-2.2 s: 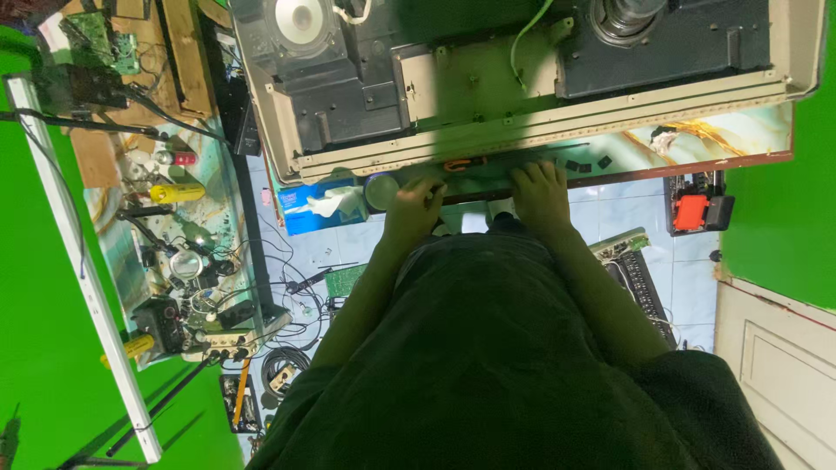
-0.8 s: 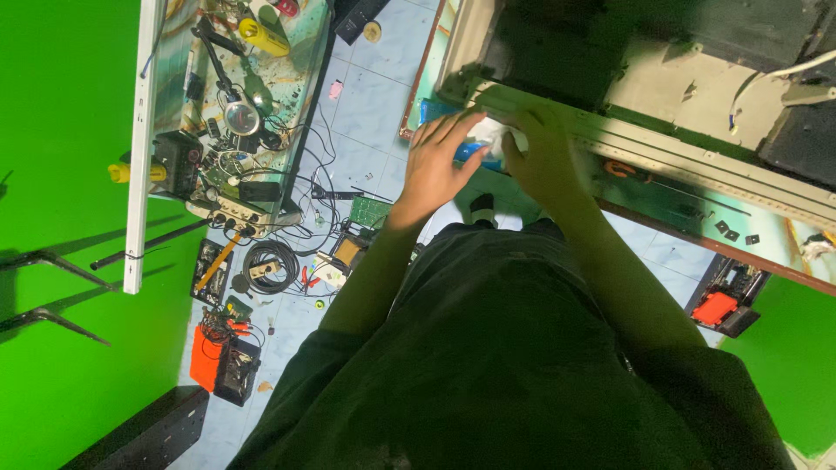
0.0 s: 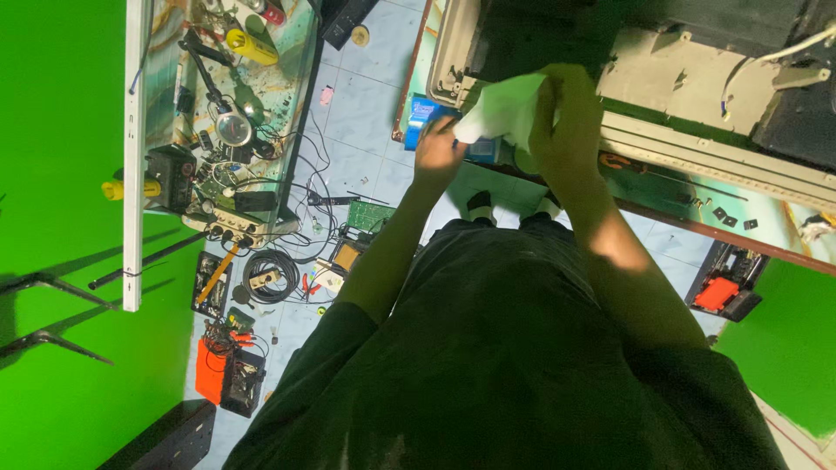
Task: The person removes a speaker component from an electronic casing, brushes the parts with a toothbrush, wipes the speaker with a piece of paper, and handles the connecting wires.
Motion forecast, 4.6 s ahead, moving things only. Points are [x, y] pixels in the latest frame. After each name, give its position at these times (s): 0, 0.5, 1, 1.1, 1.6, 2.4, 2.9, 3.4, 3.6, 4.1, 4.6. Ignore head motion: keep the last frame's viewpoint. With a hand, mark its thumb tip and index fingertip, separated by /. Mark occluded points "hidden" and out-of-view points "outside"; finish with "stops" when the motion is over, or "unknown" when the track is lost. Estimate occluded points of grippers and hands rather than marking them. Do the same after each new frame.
white tissue paper: [504, 115] [556, 142] [756, 226] [818, 265] outside outside outside outside outside outside outside
left hand: [467, 138]/[467, 119] [496, 132]/[484, 106] [583, 151]/[593, 142] [608, 171]/[623, 155] outside outside outside outside outside outside outside
right hand: [547, 81]/[545, 75] [603, 104]/[592, 103] [658, 199]/[660, 169] [655, 217]/[691, 183] [829, 312]/outside outside outside outside outside outside outside

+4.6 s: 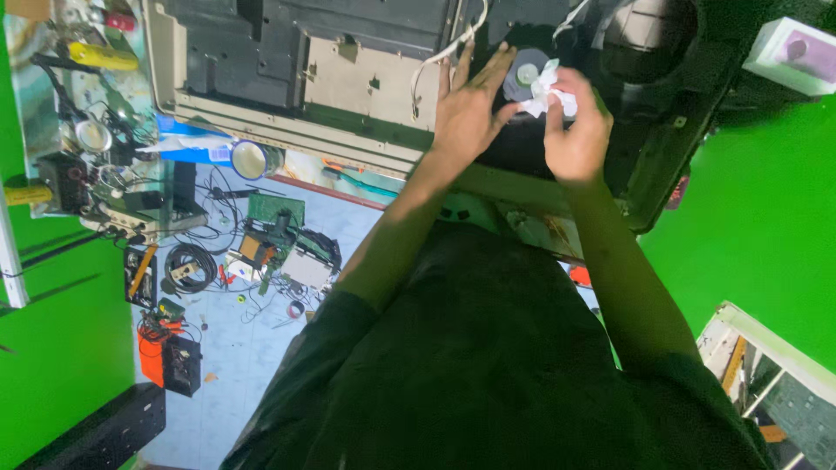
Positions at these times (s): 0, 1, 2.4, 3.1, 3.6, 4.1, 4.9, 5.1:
white tissue paper: [546, 91] [535, 84] [514, 47] [528, 89] [541, 114] [549, 78] [560, 71] [540, 52]
left hand: [518, 110]/[510, 49] [519, 108]/[507, 52] [503, 107]/[489, 74] [495, 107]/[487, 80] [496, 106]/[486, 80] [499, 107]/[486, 77] [501, 107]/[493, 74] [499, 109]/[491, 70]
right hand: [557, 96]/[563, 71] [550, 97]/[536, 78] [535, 64]/[524, 40] [542, 101]/[529, 88] [548, 123]/[543, 111] [554, 86]/[557, 67] [564, 81]/[567, 60] [555, 81]/[546, 51]

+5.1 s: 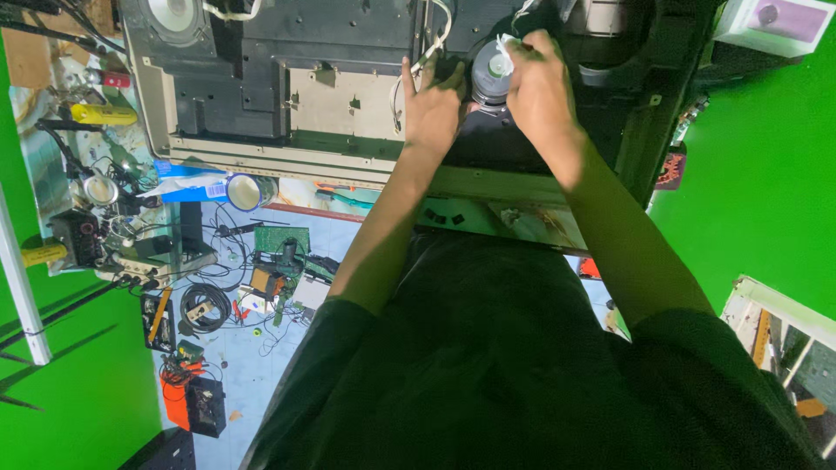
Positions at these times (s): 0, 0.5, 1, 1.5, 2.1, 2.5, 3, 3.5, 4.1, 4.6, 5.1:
white tissue paper: [506, 48] [516, 60] [480, 54] [512, 103] [516, 100] [523, 99] [518, 105] [491, 116] [494, 96] [482, 72] [493, 47]
round speaker with dark magnet: [492, 73] [492, 73] [492, 73] [492, 73] [492, 73] [492, 73] [492, 73] [492, 73] [520, 76] [512, 64] [515, 70]
left hand: [475, 109]/[463, 73] [475, 106]/[462, 72] [474, 108]/[466, 72] [478, 108]/[456, 79] [463, 124]/[466, 76] [459, 120]/[474, 85] [458, 125]/[477, 85] [460, 120]/[476, 78] [483, 102]/[480, 87] [502, 113]/[485, 79] [512, 109]/[485, 53]
right hand: [524, 75]/[511, 47] [531, 83]/[520, 57] [493, 87]/[487, 56] [517, 111]/[512, 93] [518, 101]/[521, 92] [526, 98]/[536, 90] [521, 102]/[529, 100] [496, 114]/[504, 108] [525, 94]/[532, 57] [518, 96]/[520, 46] [518, 99]/[522, 51]

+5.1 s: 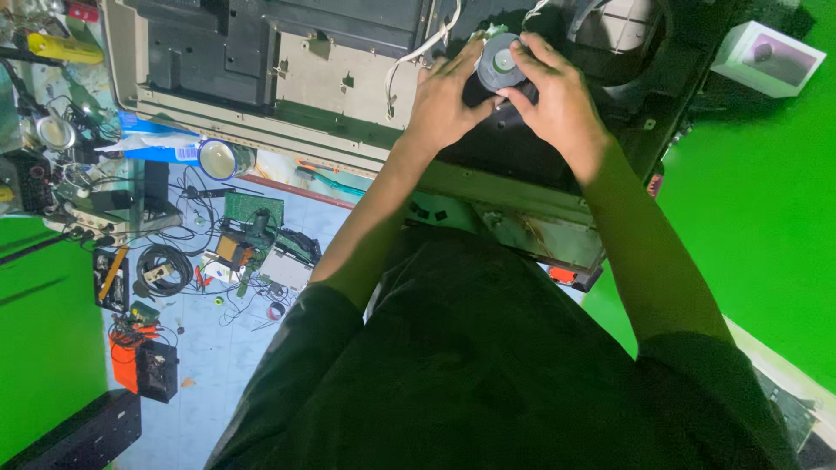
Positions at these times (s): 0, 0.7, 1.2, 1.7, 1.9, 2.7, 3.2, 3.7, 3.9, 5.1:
white tissue paper: [486, 34] [475, 80] [478, 85] [506, 114] [505, 116] [486, 99] [535, 63] [525, 88] [522, 90] [507, 93]
round speaker with dark magnet: [502, 63] [498, 54] [500, 62] [500, 61] [500, 62] [502, 61] [519, 63] [512, 78] [510, 78] [514, 60]
left hand: [496, 104]/[477, 39] [487, 136]/[479, 86] [483, 95]/[471, 78] [495, 129]/[502, 109] [487, 132]/[498, 108] [482, 112]/[482, 103] [513, 85]/[516, 26] [496, 93]/[509, 47] [498, 92]/[508, 51] [493, 86]/[514, 47]
right hand: [503, 94]/[514, 44] [502, 92]/[512, 41] [503, 95]/[513, 45] [503, 93]/[514, 44] [501, 92]/[513, 41] [497, 122]/[498, 97] [530, 83]/[533, 60] [520, 106]/[523, 93] [516, 109]/[513, 93] [479, 119]/[484, 110]

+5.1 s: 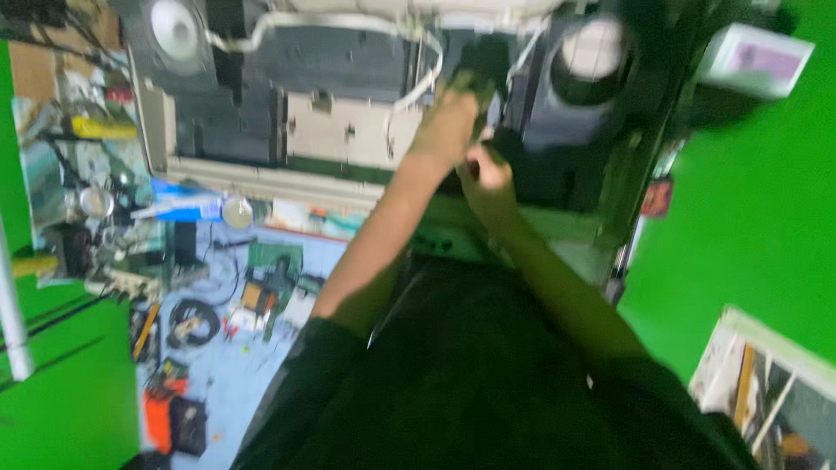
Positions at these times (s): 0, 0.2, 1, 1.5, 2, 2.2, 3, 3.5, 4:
white tissue paper: [487, 136] [501, 133] [479, 159] [469, 155] [462, 131] [464, 130] hidden hidden hidden
round speaker with dark magnet: [489, 107] [487, 110] [476, 122] [493, 111] [490, 124] [489, 126] stops
left hand: [473, 131]/[488, 96] [479, 137]/[489, 99] [472, 122]/[478, 92] [470, 150]/[474, 144] [464, 139]/[455, 129] [458, 137]/[457, 120] [460, 164]/[460, 142] [460, 145]/[459, 131] [460, 121]/[463, 122]
right hand: [465, 161]/[468, 153] [498, 142]/[504, 137] [482, 163]/[483, 154] [472, 166]/[470, 152] [486, 146]/[485, 111] [486, 149]/[485, 114] [481, 149]/[496, 95] [483, 155]/[489, 100] [486, 154]/[495, 100]

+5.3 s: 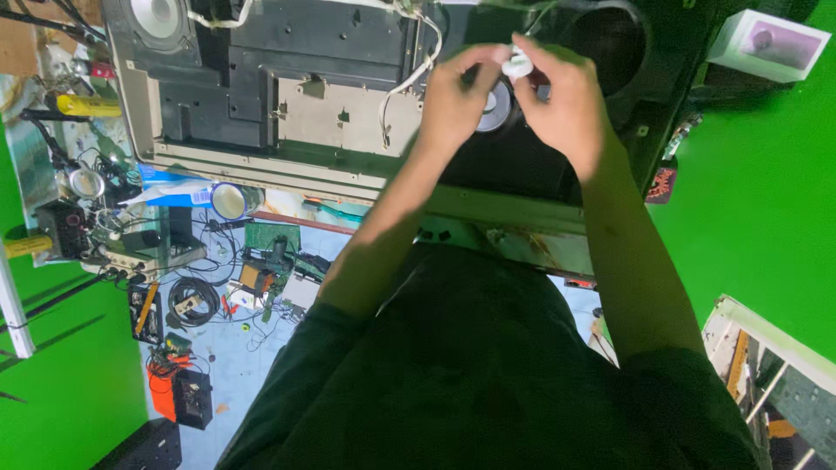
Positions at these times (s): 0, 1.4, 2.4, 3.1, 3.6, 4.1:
white tissue paper: [517, 63] [503, 66] [506, 118] [514, 112] [511, 86] [468, 97]
left hand: [504, 63]/[502, 51] [500, 128]/[473, 72] [475, 148]/[474, 63] [458, 133]/[475, 51] [443, 144]/[437, 62] [440, 147]/[440, 81]
right hand: [518, 77]/[517, 37] [524, 76]/[507, 65] [509, 130]/[509, 117] [513, 125]/[514, 108] [502, 121]/[501, 94] [470, 115]/[464, 101]

